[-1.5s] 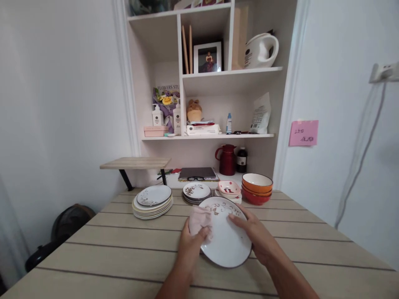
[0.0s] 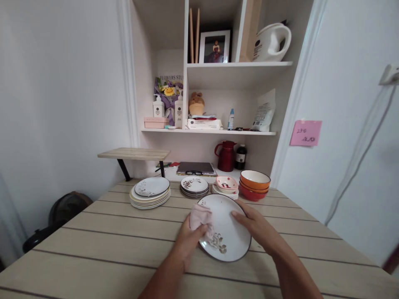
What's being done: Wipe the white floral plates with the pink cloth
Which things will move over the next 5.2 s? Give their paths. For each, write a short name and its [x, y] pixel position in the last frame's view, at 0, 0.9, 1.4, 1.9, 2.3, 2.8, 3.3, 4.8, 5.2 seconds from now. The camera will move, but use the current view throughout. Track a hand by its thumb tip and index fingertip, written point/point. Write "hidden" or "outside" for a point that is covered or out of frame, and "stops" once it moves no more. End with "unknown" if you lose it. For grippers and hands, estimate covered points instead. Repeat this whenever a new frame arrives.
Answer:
white floral plate: [223, 228] [202, 204] [212, 205] [214, 218] [217, 237] [207, 223] [202, 230] stops
pink cloth: [201, 218] [188, 212] [198, 217] [189, 213] [197, 224] [190, 215] [190, 213] [214, 235] [197, 205]
left hand: [210, 225]/[204, 215] [198, 213]/[195, 205] [209, 219]/[202, 206] [195, 217]/[187, 204] [203, 230]/[199, 214] [194, 214]/[189, 207] [190, 214]/[193, 206] [213, 238]/[223, 226] [195, 217]/[203, 205]
right hand: [232, 211]/[225, 199] [212, 207]/[208, 201] [224, 203]/[217, 203] [223, 213]/[217, 202] [223, 219]/[216, 215] [213, 211]/[210, 211] [210, 212]/[206, 214] [215, 208]/[205, 215] [213, 208]/[202, 211]

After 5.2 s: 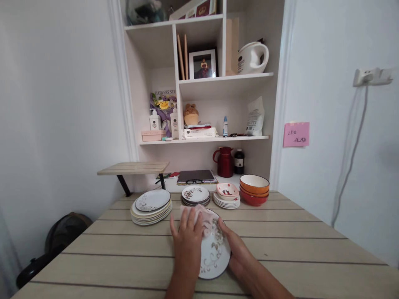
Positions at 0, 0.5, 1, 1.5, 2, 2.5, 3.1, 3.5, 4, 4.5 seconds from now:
white floral plate: [205, 243] [212, 233] [204, 242] [215, 228] [204, 242] [204, 242] [220, 223] [208, 236] [202, 245] [215, 228]
pink cloth: [199, 217] [215, 235] [207, 226] [214, 233] [205, 219] [213, 224] [216, 228] [221, 239] [211, 228] [215, 233]
left hand: [199, 229]/[205, 216] [210, 244]/[214, 236] [203, 230]/[207, 220] [209, 244]/[214, 235] [206, 228]/[211, 219] [208, 235]/[219, 227] [213, 241]/[221, 233] [220, 250]/[226, 236] [206, 232]/[209, 224] [215, 242]/[217, 238]
right hand: [215, 218]/[204, 222] [224, 213]/[212, 219] [215, 219]/[204, 223] [229, 212]/[215, 214] [216, 218]/[203, 223] [216, 218]/[205, 221] [234, 208]/[220, 210] [222, 214]/[208, 222] [214, 220]/[203, 226] [229, 212]/[215, 214]

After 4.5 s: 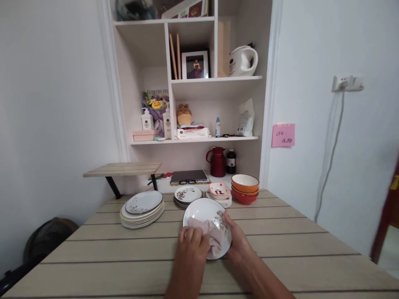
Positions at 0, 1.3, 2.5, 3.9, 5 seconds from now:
white floral plate: [207, 228] [210, 229] [195, 247] [193, 252] [204, 237]
pink cloth: [207, 233] [199, 232] [197, 226] [200, 229] [191, 226]
left hand: [206, 243]/[209, 238] [197, 243]/[198, 237] [193, 235]/[196, 226] [195, 237]/[199, 228] [186, 235]/[192, 225]
right hand: [220, 211]/[207, 214] [221, 214]/[210, 216] [205, 225]/[198, 228] [204, 224]/[196, 229] [214, 218]/[204, 222]

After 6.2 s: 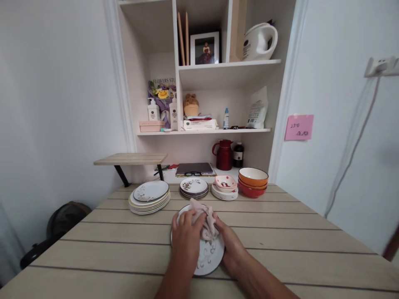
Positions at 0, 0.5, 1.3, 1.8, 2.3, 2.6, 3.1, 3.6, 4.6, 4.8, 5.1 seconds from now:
white floral plate: [198, 239] [213, 219] [214, 219] [210, 224] [211, 224] [202, 232] [216, 216] [205, 230] [214, 219] [204, 229] [206, 230]
pink cloth: [204, 218] [211, 220] [211, 220] [218, 228] [197, 216] [212, 223] [207, 219] [195, 212] [207, 221] [213, 224] [198, 212]
left hand: [196, 224]/[205, 214] [204, 229]/[211, 220] [204, 228]/[209, 219] [216, 237]/[220, 232] [195, 225]/[197, 219] [209, 231]/[215, 222] [206, 227]/[209, 221] [192, 220]/[196, 210] [203, 230]/[208, 219] [207, 232]/[216, 219] [195, 221]/[198, 208]
right hand: [210, 213]/[199, 218] [226, 204]/[214, 206] [227, 204]/[215, 206] [223, 206]/[211, 210] [223, 206]/[210, 208] [216, 209]/[204, 215] [230, 203]/[216, 203] [217, 208]/[204, 211] [227, 204]/[215, 205] [218, 208]/[208, 214] [218, 208]/[205, 211]

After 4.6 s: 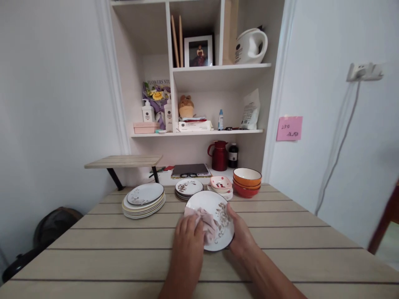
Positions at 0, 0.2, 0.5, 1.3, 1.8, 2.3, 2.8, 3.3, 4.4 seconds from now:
white floral plate: [209, 221] [200, 231] [202, 232] [206, 223] [204, 229] [206, 225] stops
pink cloth: [203, 223] [208, 226] [194, 214] [207, 227] [193, 217] [206, 223] [203, 225] [195, 219] [207, 225]
left hand: [199, 232]/[203, 221] [202, 234]/[211, 221] [190, 223]/[193, 210] [211, 242]/[217, 240] [208, 238]/[206, 218] [221, 271]/[217, 226] [212, 263]/[212, 227] [213, 251]/[205, 219] [225, 266]/[217, 226]
right hand: [222, 205]/[210, 207] [213, 209]/[203, 215] [213, 209]/[200, 213] [221, 203]/[208, 209] [216, 207]/[204, 210] [219, 206]/[207, 210] stops

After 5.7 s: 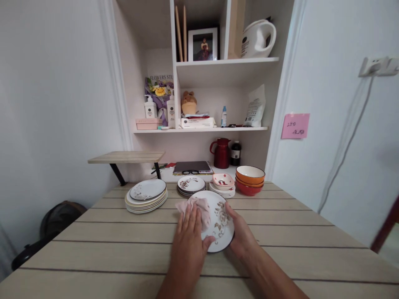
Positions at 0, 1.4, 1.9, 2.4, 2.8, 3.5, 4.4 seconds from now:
white floral plate: [210, 221] [204, 222] [206, 219] [211, 215] [203, 223] [202, 226] [202, 226]
pink cloth: [195, 212] [202, 215] [208, 218] [203, 213] [203, 214] [210, 220] [199, 213]
left hand: [210, 237]/[202, 210] [210, 238]/[209, 214] [207, 235]/[216, 222] [200, 232]/[208, 218] [202, 234]/[210, 215] [210, 239]/[219, 222] [201, 231]/[205, 211]
right hand: [222, 202]/[209, 205] [217, 205]/[206, 206] [221, 203]/[209, 205] [225, 201]/[211, 201] [217, 205]/[205, 207] stops

